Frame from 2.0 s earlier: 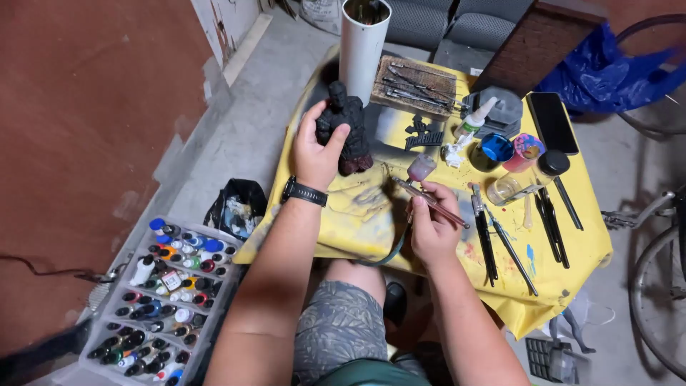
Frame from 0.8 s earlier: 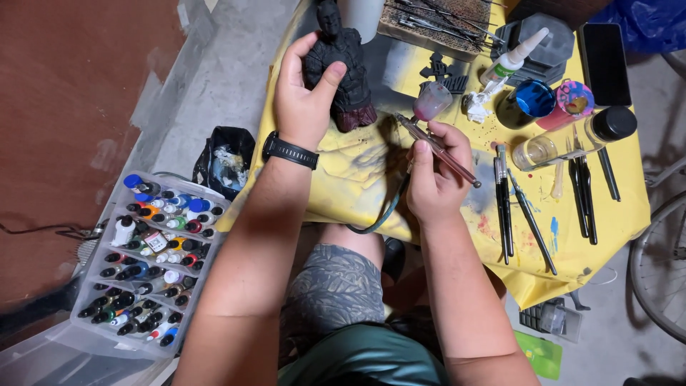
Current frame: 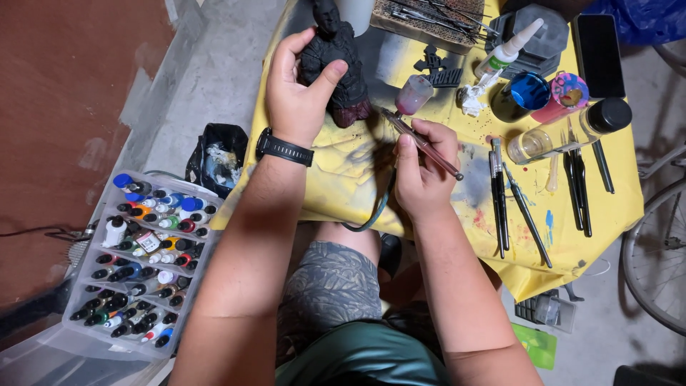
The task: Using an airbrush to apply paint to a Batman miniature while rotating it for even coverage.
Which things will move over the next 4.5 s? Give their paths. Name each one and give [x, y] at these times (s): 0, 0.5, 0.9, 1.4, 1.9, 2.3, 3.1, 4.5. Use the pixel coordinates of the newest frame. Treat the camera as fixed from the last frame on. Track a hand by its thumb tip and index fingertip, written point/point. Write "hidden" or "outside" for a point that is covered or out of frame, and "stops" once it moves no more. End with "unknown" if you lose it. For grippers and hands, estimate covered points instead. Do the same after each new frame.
red-handled airbrush with paint cup: [418, 139] [411, 145] [412, 144] [403, 149] [407, 146] [418, 140] [405, 148] [423, 141]
left hand: [341, 64]/[312, 33] [341, 63]/[313, 33] [341, 64]/[311, 34] [341, 63]/[313, 34] [340, 63]/[312, 33] [340, 64]/[312, 34] [341, 64]/[311, 35] [327, 68]/[299, 28]
right hand: [407, 140]/[418, 126] [400, 145]/[413, 132] [402, 144]/[415, 133] [391, 149]/[404, 137] [395, 147]/[408, 134] [406, 141]/[419, 128] [393, 147]/[406, 135] [417, 134]/[422, 117]

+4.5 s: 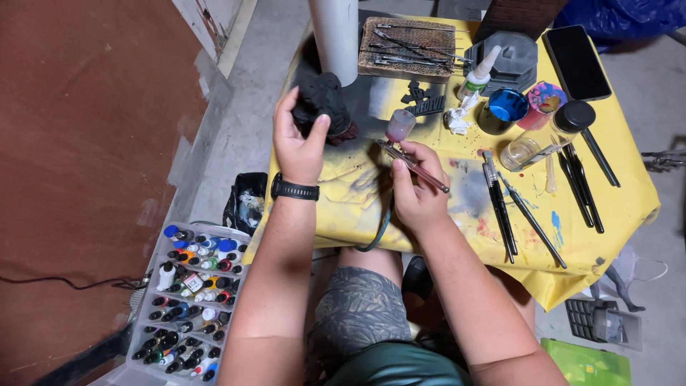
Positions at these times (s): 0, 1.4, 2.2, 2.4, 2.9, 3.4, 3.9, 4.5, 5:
black and maroon superhero figurine: [325, 108] [331, 117] [330, 117] [329, 118] [330, 117] [334, 117] [330, 121] stops
red-handled airbrush with paint cup: [409, 163] [411, 155] [399, 164] [397, 165] [391, 170] [422, 160] [409, 166] [406, 167] [416, 166]
left hand: [322, 116]/[295, 90] [316, 105]/[300, 107] [317, 105]/[300, 107] [317, 105]/[299, 105] [316, 105]/[299, 106] [314, 111]/[304, 89] [306, 117]/[298, 89] [306, 119]/[298, 90] [313, 115]/[300, 88]
right hand: [403, 158]/[405, 143] [403, 151]/[408, 140] [390, 162]/[395, 153] [389, 163]/[394, 154] [383, 167]/[387, 158] [415, 155]/[419, 139] [401, 163]/[406, 154] [400, 163]/[403, 155] [407, 162]/[410, 147]

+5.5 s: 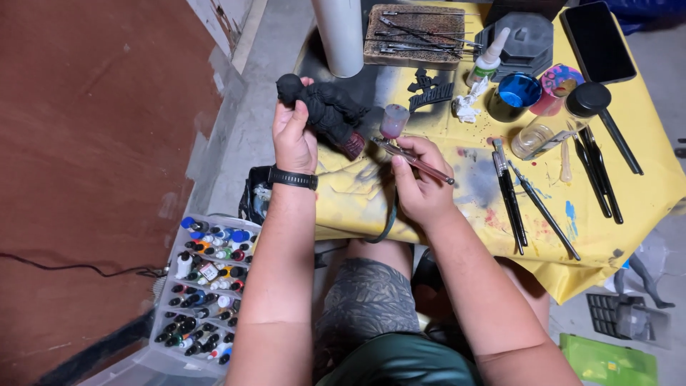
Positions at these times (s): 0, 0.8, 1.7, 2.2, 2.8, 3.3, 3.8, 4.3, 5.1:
red-handled airbrush with paint cup: [408, 158] [400, 162] [395, 165] [406, 158] [396, 164] [407, 156] [403, 159] [408, 157] [400, 157]
right hand: [400, 152]/[401, 138] [390, 163]/[399, 150] [386, 167]/[394, 155] [395, 158]/[407, 146] [386, 166]/[394, 154] [395, 157]/[406, 145] [393, 160]/[402, 137] [400, 150]/[402, 136] [394, 156]/[399, 144]

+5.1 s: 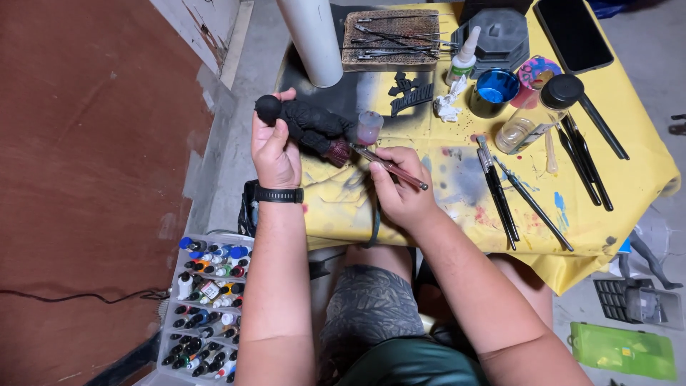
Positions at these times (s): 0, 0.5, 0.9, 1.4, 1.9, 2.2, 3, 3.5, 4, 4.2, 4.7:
black and maroon superhero figurine: [311, 127] [308, 126] [304, 120] [299, 115] [299, 112] [302, 113] [303, 120] stops
red-handled airbrush with paint cup: [384, 164] [394, 161] [394, 169] [369, 179] [400, 157] [400, 151] [379, 146] [378, 149] [376, 154] stops
left hand: [280, 118]/[275, 95] [280, 118]/[270, 94] [281, 115]/[260, 96] [283, 113]/[255, 102] [293, 110]/[257, 97] [299, 111]/[274, 109] [327, 123]/[298, 119] stops
right hand: [377, 163]/[381, 151] [384, 157]/[388, 142] [373, 165]/[369, 153] [358, 181]/[345, 176] [392, 153]/[388, 140] [390, 149]/[394, 131] [370, 143]/[372, 129] [371, 146]/[374, 133] [366, 157]/[374, 141] stops

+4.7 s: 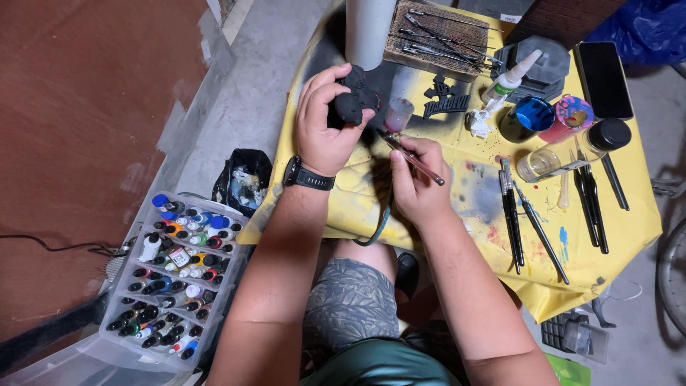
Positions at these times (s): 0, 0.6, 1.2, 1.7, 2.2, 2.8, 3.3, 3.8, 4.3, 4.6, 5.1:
black and maroon superhero figurine: [354, 96] [357, 98] [361, 100] [361, 99] [361, 99] [360, 101] [342, 104] [347, 102] stops
red-handled airbrush with paint cup: [408, 155] [422, 150] [424, 157] [422, 157] [421, 155] [424, 154] [431, 153] [423, 154] [411, 157] [399, 161] [398, 162]
left hand: [369, 107]/[348, 95] [367, 109]/[349, 94] [360, 104]/[345, 74] [363, 103]/[353, 79] [362, 104]/[355, 81] [362, 104]/[348, 78] [338, 92]/[307, 83] [338, 104]/[309, 62] [351, 106]/[335, 66] stops
right hand: [397, 155]/[408, 142] [413, 148]/[425, 136] [415, 150]/[421, 135] [414, 153]/[422, 143] [413, 151]/[423, 140] [416, 148]/[424, 133] [423, 146]/[432, 127] [416, 149]/[423, 132] [401, 151]/[408, 137] [388, 156]/[396, 145] [388, 156]/[396, 146]

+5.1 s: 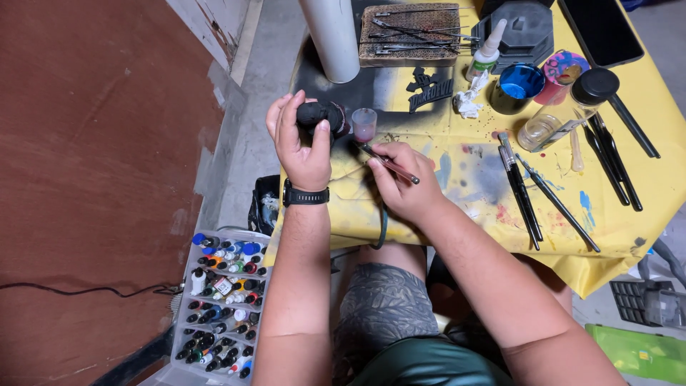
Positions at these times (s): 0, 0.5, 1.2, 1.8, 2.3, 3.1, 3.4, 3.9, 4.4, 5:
black and maroon superhero figurine: [322, 117] [320, 117] [312, 120] [318, 123] [317, 122] [318, 122] [316, 123] [319, 123] [311, 121] [308, 127]
red-handled airbrush with paint cup: [384, 162] [386, 159] [397, 153] [387, 159] [385, 159] [385, 161] [375, 164] [386, 160] [384, 160] [390, 158]
left hand: [325, 119]/[302, 94] [324, 119]/[302, 95] [288, 118]/[257, 103] [297, 113]/[273, 100] [296, 111]/[273, 99] [296, 112]/[273, 99] [296, 112]/[273, 98] [298, 112]/[275, 99] [284, 113]/[260, 103] [272, 114]/[264, 119]
right hand: [373, 159]/[378, 148] [375, 157]/[380, 145] [388, 150]/[388, 132] [377, 159]/[381, 146] [377, 159]/[381, 147] [376, 158]/[381, 146] [366, 164]/[371, 152] [375, 158]/[381, 145] [374, 157]/[378, 141] [378, 154]/[380, 137]

